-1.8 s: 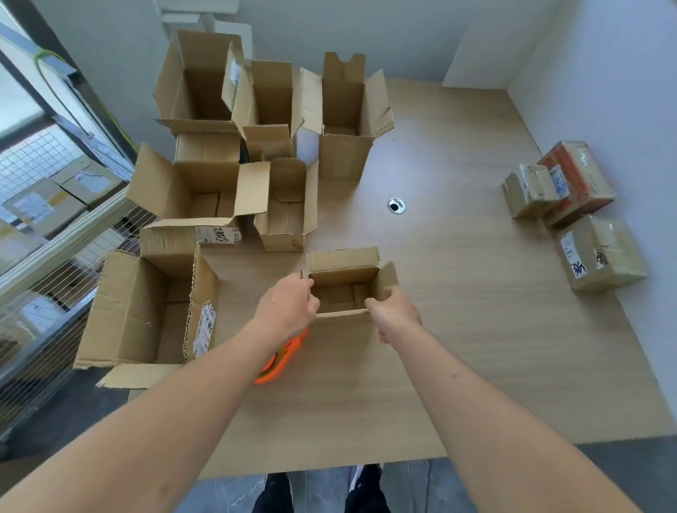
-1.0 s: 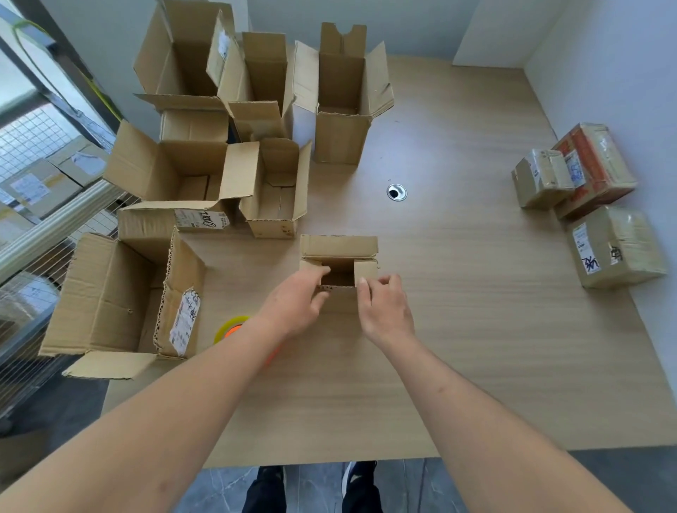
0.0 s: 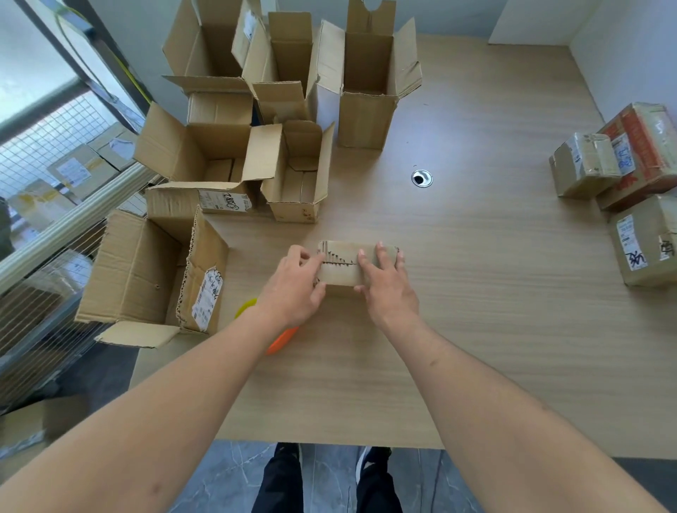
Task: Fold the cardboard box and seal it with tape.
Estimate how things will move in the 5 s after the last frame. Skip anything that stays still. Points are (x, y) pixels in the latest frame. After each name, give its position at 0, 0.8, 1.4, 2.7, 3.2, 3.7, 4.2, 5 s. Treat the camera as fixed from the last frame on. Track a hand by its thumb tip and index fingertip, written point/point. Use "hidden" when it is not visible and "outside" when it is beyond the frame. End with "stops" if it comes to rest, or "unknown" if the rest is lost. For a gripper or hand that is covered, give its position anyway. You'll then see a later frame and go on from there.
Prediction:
small cardboard box: (354, 267) (348, 279) (353, 302) (351, 309) stops
orange tape dispenser with tape roll: (270, 326) (264, 295) (312, 275) (320, 276) (319, 275) (318, 275) (318, 281) (318, 287)
left hand: (325, 283)/(322, 255) (262, 317)/(270, 262) (287, 292)/(333, 261) (290, 291)/(347, 271) (292, 290)/(348, 270) (291, 290)/(348, 269) (302, 296)/(348, 276) (306, 290)/(342, 265)
right hand: (362, 283)/(362, 249) (360, 292)/(364, 259) (374, 297)/(368, 261) (367, 270)/(358, 257) (364, 269)/(359, 260) (362, 273)/(359, 272) (361, 279)/(359, 281) (407, 287)/(405, 292)

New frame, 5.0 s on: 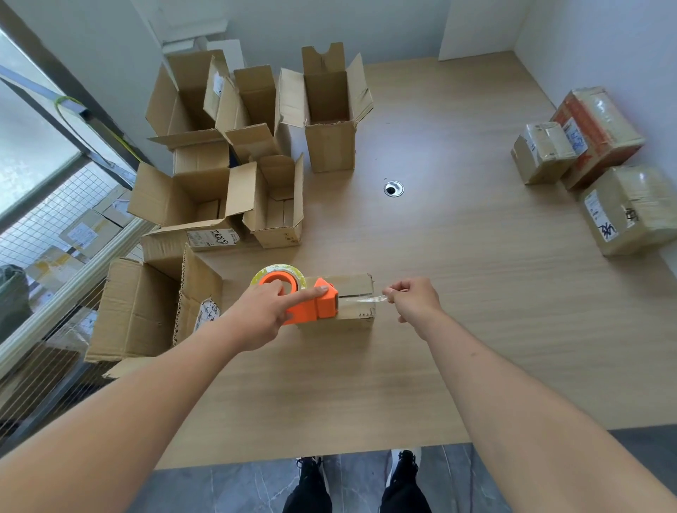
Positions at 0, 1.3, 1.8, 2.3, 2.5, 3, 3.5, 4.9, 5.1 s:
small cardboard box: (345, 298) (336, 301) (336, 305) (337, 311) (350, 311) (360, 312) (370, 313) (366, 308) (367, 308)
orange tape dispenser with tape roll: (296, 297) (295, 297) (294, 301) (286, 302) (275, 308) (284, 321) (267, 319) (299, 335) (298, 332)
left hand: (291, 304)/(319, 275) (292, 308)/(321, 280) (294, 309)/(325, 283) (288, 293)/(317, 268) (283, 301)/(306, 270) (294, 311)/(317, 294) (281, 309)/(302, 292) (323, 315)/(330, 304) (321, 316)/(330, 305)
right hand: (388, 289)/(387, 293) (365, 286)/(368, 292) (363, 298)/(376, 292) (367, 302)/(377, 296) (385, 304)/(396, 299) (392, 308)/(402, 302) (404, 306)/(416, 302) (332, 321)/(377, 274) (332, 322)/(375, 275)

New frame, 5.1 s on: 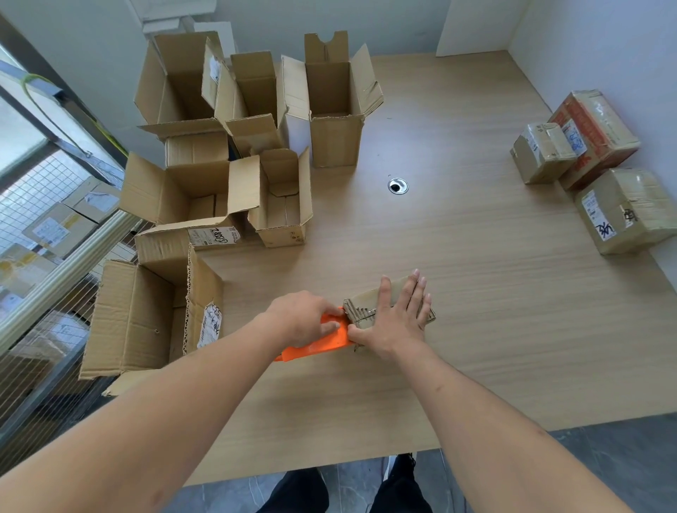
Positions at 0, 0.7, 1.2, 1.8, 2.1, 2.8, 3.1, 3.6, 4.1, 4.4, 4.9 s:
small cardboard box: (385, 310) (383, 307) (355, 300) (348, 312) (348, 312) (348, 312) (348, 312) (348, 312) (349, 308) (348, 297) (347, 299)
orange tape dispenser with tape roll: (314, 337) (299, 334) (299, 306) (300, 323) (317, 357) (285, 361) (286, 356) (291, 344) (293, 345) (310, 344) (289, 367)
left hand: (340, 320)/(346, 308) (309, 328)/(310, 286) (298, 334)/(293, 273) (299, 346)/(293, 283) (311, 359)/(330, 314) (286, 362)/(307, 321) (287, 357)/(307, 318) (293, 344)/(317, 311) (296, 345)/(319, 311) (316, 343)/(329, 305) (292, 363)/(301, 323)
right hand: (348, 326)/(390, 275) (353, 330)/(380, 267) (352, 347)/(343, 287) (339, 322)/(335, 315) (360, 334)/(355, 332) (383, 342)/(381, 341) (377, 339)/(377, 339) (371, 340)/(386, 337) (362, 346)/(365, 342) (372, 334)/(368, 335) (382, 351)/(372, 347)

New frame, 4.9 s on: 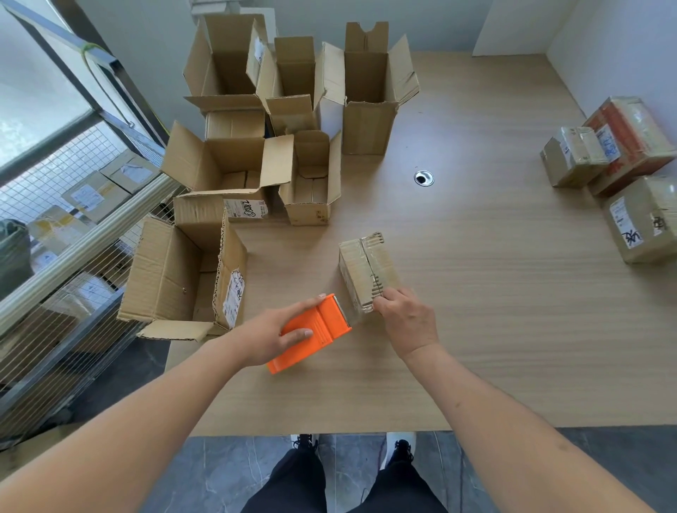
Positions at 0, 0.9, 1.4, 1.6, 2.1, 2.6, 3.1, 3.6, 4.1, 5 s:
small cardboard box: (368, 276) (367, 271) (370, 272) (372, 276) (388, 271) (379, 264) (356, 273) stops
orange tape dispenser with tape roll: (309, 332) (322, 331) (337, 333) (319, 327) (305, 282) (311, 270) (307, 275) (314, 282) (321, 297) (286, 291)
left hand: (312, 328)/(323, 292) (338, 316)/(338, 289) (341, 325)/(343, 306) (326, 323)/(325, 286) (301, 302)/(302, 251) (306, 297)/(295, 234) (304, 300)/(294, 239) (305, 306)/(303, 246) (305, 302)/(333, 263) (276, 290)/(313, 267)
right hand: (397, 330)/(389, 324) (394, 335)/(383, 324) (388, 327)/(380, 320) (356, 324)/(372, 307) (402, 306)/(395, 275) (353, 305)/(364, 282) (356, 295)/(345, 276) (351, 277)/(346, 278) (368, 292)/(366, 298) (384, 311)/(383, 313)

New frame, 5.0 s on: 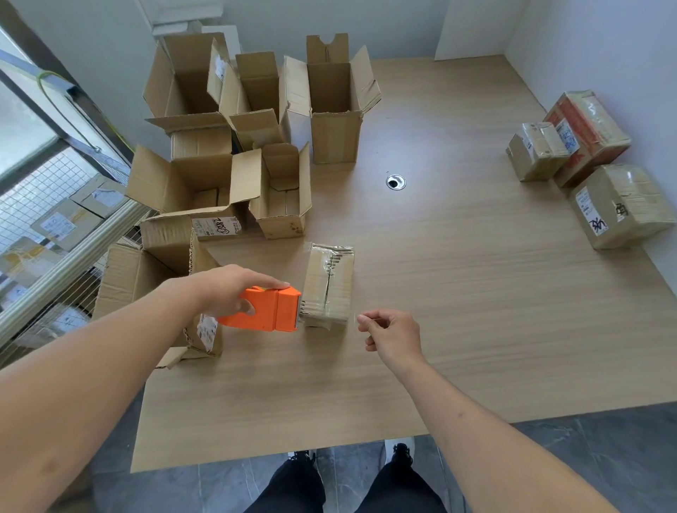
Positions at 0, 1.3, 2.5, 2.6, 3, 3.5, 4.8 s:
small cardboard box: (328, 286) (352, 276) stops
orange tape dispenser with tape roll: (261, 308) (287, 324) (302, 334) (303, 335) (305, 335) (295, 322) (280, 318)
left hand: (250, 308)/(287, 281) (279, 329)/(301, 291) (316, 326)/(311, 300) (318, 326)/(312, 300) (317, 330)/(308, 312) (307, 317)/(305, 289) (344, 317)/(344, 308)
right hand: (362, 318)/(361, 321) (364, 315)/(361, 315) (335, 311)/(351, 303) (335, 311)/(351, 303) (334, 312)/(350, 299) (334, 312)/(348, 301) (369, 317)/(359, 309)

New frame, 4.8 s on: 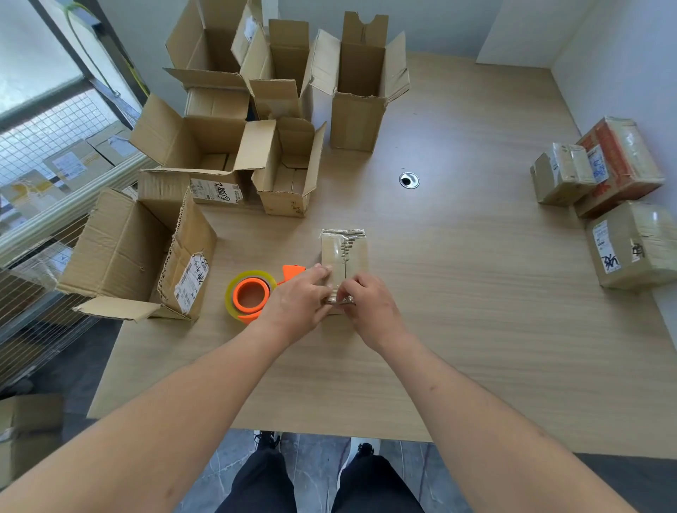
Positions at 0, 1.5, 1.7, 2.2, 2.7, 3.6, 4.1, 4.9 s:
small cardboard box: (345, 267) (351, 269) (362, 278) (371, 280) (370, 280) (368, 280) (369, 278) (363, 275)
left hand: (327, 306)/(328, 296) (327, 317)/(339, 296) (345, 324)/(357, 300) (361, 294)/(368, 272) (362, 293)/(369, 272) (368, 298)/(370, 271) (337, 306)/(350, 278) (328, 327)/(343, 291)
right hand: (352, 310)/(343, 300) (362, 298)/(379, 288) (385, 293)/(399, 284) (375, 316)/(387, 296) (382, 314)/(393, 303) (401, 317)/(395, 303) (395, 302)/(403, 294) (350, 319)/(366, 276)

